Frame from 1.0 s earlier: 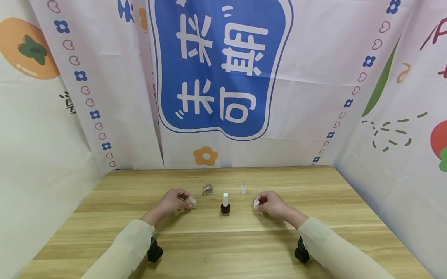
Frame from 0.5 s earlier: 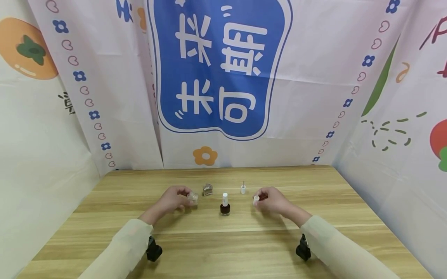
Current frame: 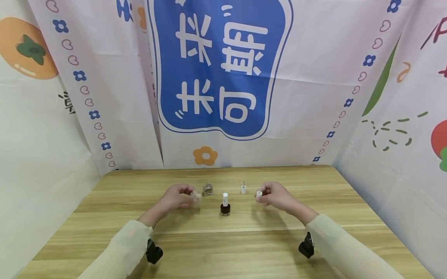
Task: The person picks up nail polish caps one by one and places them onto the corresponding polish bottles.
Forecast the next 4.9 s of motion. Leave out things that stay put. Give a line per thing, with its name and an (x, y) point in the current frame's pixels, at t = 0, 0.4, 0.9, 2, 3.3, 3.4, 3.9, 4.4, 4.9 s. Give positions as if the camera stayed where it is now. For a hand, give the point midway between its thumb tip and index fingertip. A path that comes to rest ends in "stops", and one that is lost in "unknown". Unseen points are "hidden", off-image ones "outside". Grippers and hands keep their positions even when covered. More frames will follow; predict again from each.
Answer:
pale beige nail polish bottle: (196, 195) (200, 193) (206, 193) (224, 204) (229, 209) stops
white nail polish brush cap: (259, 195) (258, 191) (254, 187) (245, 190) (242, 198) (242, 198) (237, 197) (235, 198) (233, 199)
left hand: (191, 196) (195, 195) (202, 196) (219, 205) (225, 209) stops
right hand: (251, 197) (250, 194) (245, 190) (234, 193) (232, 201) (231, 201) (228, 201) (226, 201) (225, 203)

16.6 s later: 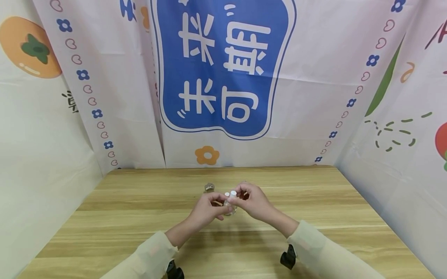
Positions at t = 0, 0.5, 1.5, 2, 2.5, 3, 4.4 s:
pale beige nail polish bottle: (230, 208) (231, 208) (233, 208) (239, 211) (250, 213) (259, 211) (269, 211)
white nail polish brush cap: (233, 195) (233, 195) (235, 196) (242, 199) (252, 201) (261, 201) (271, 202)
left hand: (227, 206) (227, 205) (229, 206) (235, 209) (245, 210) (254, 208) (262, 207)
right hand: (224, 198) (225, 198) (227, 200) (235, 202) (244, 205) (254, 203) (263, 204)

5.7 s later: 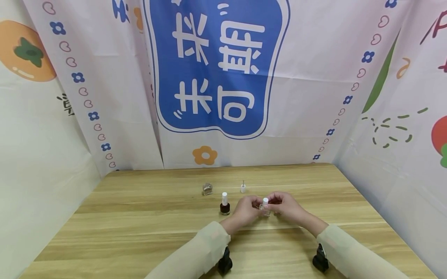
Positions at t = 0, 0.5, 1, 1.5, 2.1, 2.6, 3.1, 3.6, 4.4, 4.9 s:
left hand: (259, 209) (258, 208) (257, 202) (255, 194) (227, 174) (201, 173) (196, 178) (197, 184) (203, 189) (202, 190)
right hand: (258, 204) (260, 203) (261, 196) (262, 185) (255, 177) (250, 181) (247, 184) (242, 184) (237, 188) (236, 189)

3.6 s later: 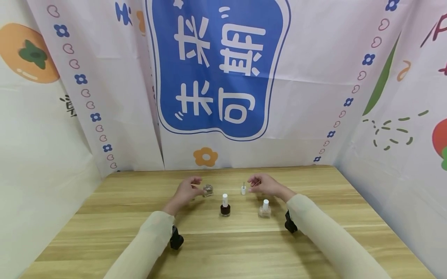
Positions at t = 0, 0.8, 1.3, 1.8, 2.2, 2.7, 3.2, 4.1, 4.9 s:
white nail polish brush cap: (243, 191) (244, 190) (243, 190) (245, 189) (247, 185) (251, 180) (254, 177) (251, 178) (242, 186)
left hand: (198, 186) (203, 191) (203, 191) (202, 191) (203, 190) (202, 186) (200, 184) (204, 188) (211, 198)

